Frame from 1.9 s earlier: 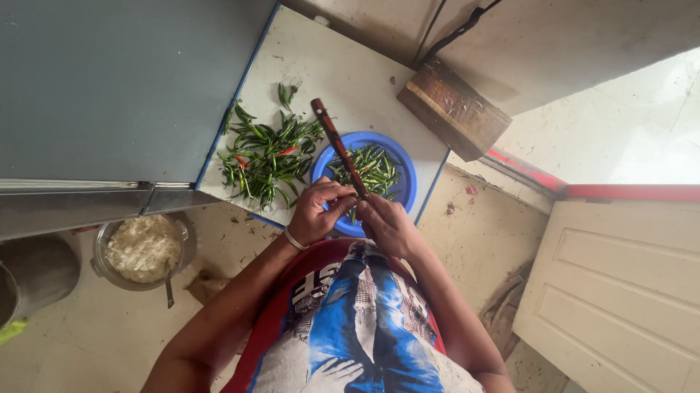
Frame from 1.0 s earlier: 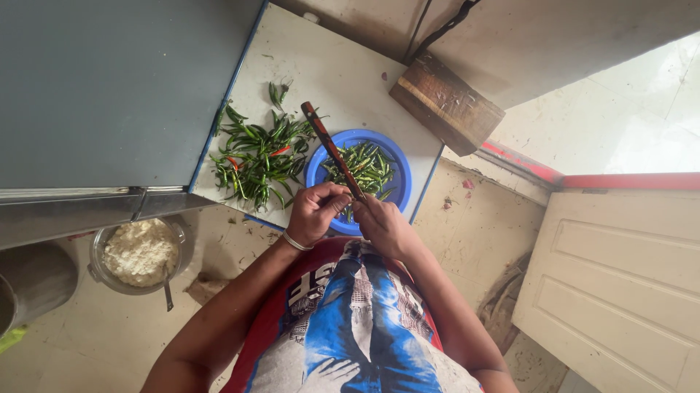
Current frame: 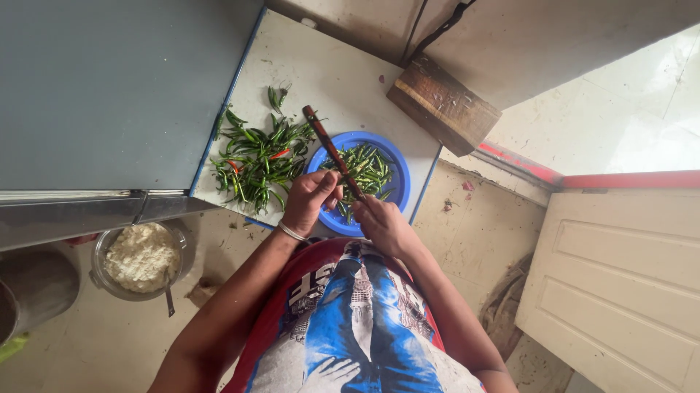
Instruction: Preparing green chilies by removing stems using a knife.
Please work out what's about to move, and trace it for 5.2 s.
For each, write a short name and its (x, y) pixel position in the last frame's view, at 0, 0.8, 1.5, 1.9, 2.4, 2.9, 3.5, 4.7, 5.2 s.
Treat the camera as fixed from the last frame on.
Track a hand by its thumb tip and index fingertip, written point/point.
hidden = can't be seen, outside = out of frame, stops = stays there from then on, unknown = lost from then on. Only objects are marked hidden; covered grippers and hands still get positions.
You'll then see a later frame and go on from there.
knife with red and black handle: (340, 164) (340, 169) (360, 187) (358, 186) (368, 155) (337, 164) (357, 156) (330, 170) (328, 171)
green chili: hidden hidden hidden hidden (306, 199) (327, 208) (337, 202) (342, 197) (344, 192)
left hand: (333, 176)/(340, 192) (348, 179)/(350, 191) (282, 154)/(277, 145) (244, 145)/(248, 135) (307, 195)/(302, 194) (329, 207)/(322, 211) (338, 207)/(339, 194) (341, 189)/(343, 192) (347, 185)/(347, 190)
right hand: (357, 205)/(361, 217) (357, 211)/(363, 229) (372, 220)/(378, 233) (368, 222)/(377, 228) (354, 200)/(359, 194) (339, 212)/(346, 206) (339, 210)/(345, 205) (346, 209)/(356, 223) (347, 213)/(356, 227)

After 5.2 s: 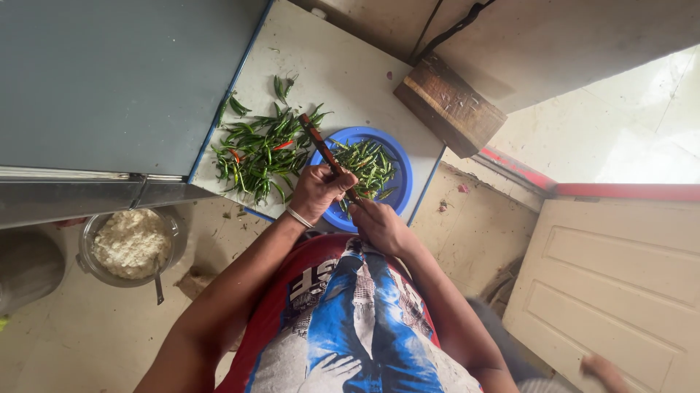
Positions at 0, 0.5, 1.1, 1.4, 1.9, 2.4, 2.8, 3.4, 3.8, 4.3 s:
knife with red and black handle: (335, 165) (344, 165) (354, 169) (354, 167) (354, 169) (390, 151) (396, 159) (400, 163) (376, 158) (351, 158)
green chili: hidden hidden hidden hidden hidden (347, 190) (368, 206) (361, 206) (348, 191) (354, 190)
left hand: (353, 179)/(352, 185) (348, 178)/(350, 183) (331, 168)/(327, 178) (259, 164)/(249, 147) (252, 154)/(244, 146) (343, 186)/(335, 180) (368, 218)/(355, 216) (263, 240)/(263, 215) (337, 190)/(342, 186) (343, 190)/(346, 186)
right hand: (352, 207)/(360, 222) (357, 203)/(363, 214) (365, 203)/(367, 221) (363, 204)/(368, 223) (359, 210)/(362, 220) (368, 199)/(374, 189) (378, 195)/(380, 205) (367, 205)/(371, 198) (351, 205)/(355, 205) (363, 199)/(356, 206)

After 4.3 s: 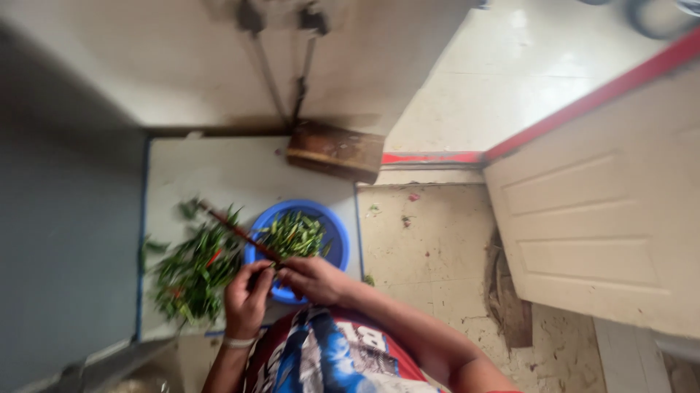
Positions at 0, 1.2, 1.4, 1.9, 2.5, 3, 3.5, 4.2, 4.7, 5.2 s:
knife with red and black handle: (255, 243) (257, 248) (252, 248) (257, 243) (259, 240) (278, 240) (284, 234) (277, 226) (269, 239) (277, 225)
green chili: hidden hidden hidden hidden hidden hidden hidden (275, 272) (274, 286) (275, 275)
left hand: (268, 271)/(271, 266) (270, 266)/(274, 264) (269, 262)/(275, 263) (275, 267)/(280, 266) (274, 260)/(278, 263) (284, 256)/(286, 270) (246, 218)/(244, 209) (273, 259)/(272, 259) (254, 286)/(256, 294) (273, 309)/(263, 286)
right hand: (282, 272)/(283, 280) (284, 276)/(296, 283) (280, 279)/(291, 284) (285, 273)/(296, 283) (289, 274)/(299, 286) (299, 270)/(308, 282) (299, 265)/(309, 275) (281, 278)/(286, 266) (286, 289)/(285, 283) (283, 280)/(285, 274)

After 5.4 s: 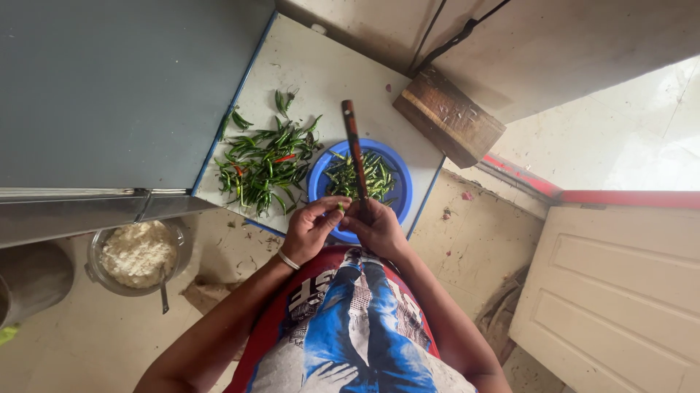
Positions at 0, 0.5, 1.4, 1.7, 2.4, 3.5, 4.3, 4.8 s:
knife with red and black handle: (359, 168) (344, 177) (334, 181) (335, 180) (335, 179) (336, 183) (343, 181) (343, 181)
left hand: (342, 216)/(348, 202) (348, 213)/(348, 206) (344, 201)/(347, 206) (344, 196)/(346, 204) (341, 193)/(342, 207) (347, 187)/(344, 202) (280, 170)/(283, 167) (277, 172)/(278, 160)
right hand: (344, 219)/(347, 216) (356, 215)/(357, 224) (351, 219)/(357, 230) (353, 218)/(358, 233) (352, 219)/(360, 233) (355, 221)/(360, 241) (352, 220)/(360, 234) (353, 222)/(362, 234)

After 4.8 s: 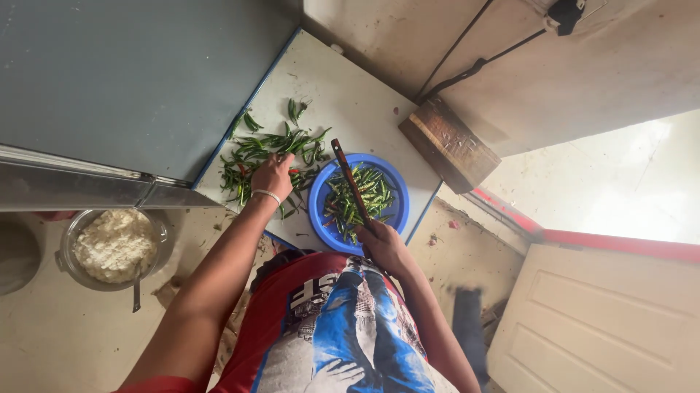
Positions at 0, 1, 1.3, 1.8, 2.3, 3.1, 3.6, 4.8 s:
knife with red and black handle: (353, 188) (373, 181) (374, 181) (393, 174) (387, 176) (365, 183) stops
left hand: (284, 171)/(287, 160) (353, 215)/(353, 212) (357, 220)/(357, 218) (292, 238)/(292, 239) (358, 217)/(363, 212) (363, 211)/(364, 210) (362, 205)/(363, 208) (358, 196)/(359, 204)
right hand: (359, 228)/(365, 242) (353, 230)/(357, 221) (352, 232)/(358, 222) (360, 224)/(369, 221) (357, 223)/(363, 221) (362, 222)/(365, 230) (360, 224)/(364, 229) (361, 226)/(363, 235)

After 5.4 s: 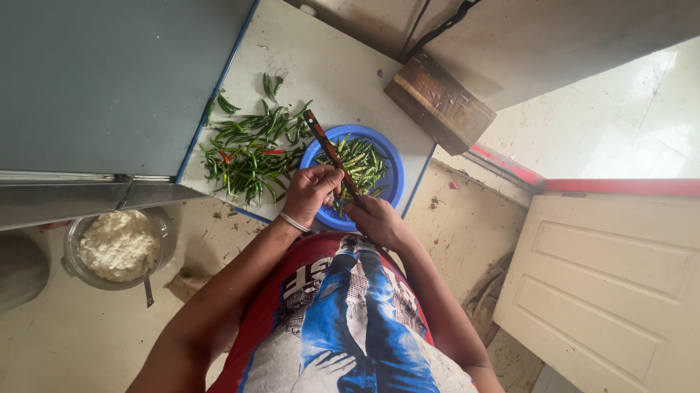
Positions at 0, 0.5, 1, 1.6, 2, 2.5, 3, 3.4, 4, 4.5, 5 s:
knife with red and black handle: (338, 165) (339, 163) (343, 171) (345, 167) (343, 168) (360, 160) (368, 157) (373, 152) (367, 154) (374, 151) (346, 161)
green chili: hidden hidden hidden hidden hidden (315, 166) (342, 198) (341, 199) (342, 202) (335, 191) (343, 192)
left hand: (339, 174)/(341, 180) (340, 169)/(342, 176) (345, 164)/(336, 184) (294, 141)/(284, 136) (284, 145)/(278, 139) (300, 166)/(298, 161) (338, 199)/(337, 193) (332, 192)/(330, 190) (315, 206)/(314, 209) (326, 204)/(326, 192) (342, 195)/(342, 184)
right hand: (348, 210)/(356, 219) (348, 209)/(355, 220) (349, 212)/(358, 223) (352, 208)/(360, 219) (350, 209)/(359, 219) (347, 205)/(355, 200) (348, 197)/(354, 190) (350, 200)/(355, 198) (346, 205)/(350, 204) (349, 197)/(352, 193) (351, 196)/(350, 209)

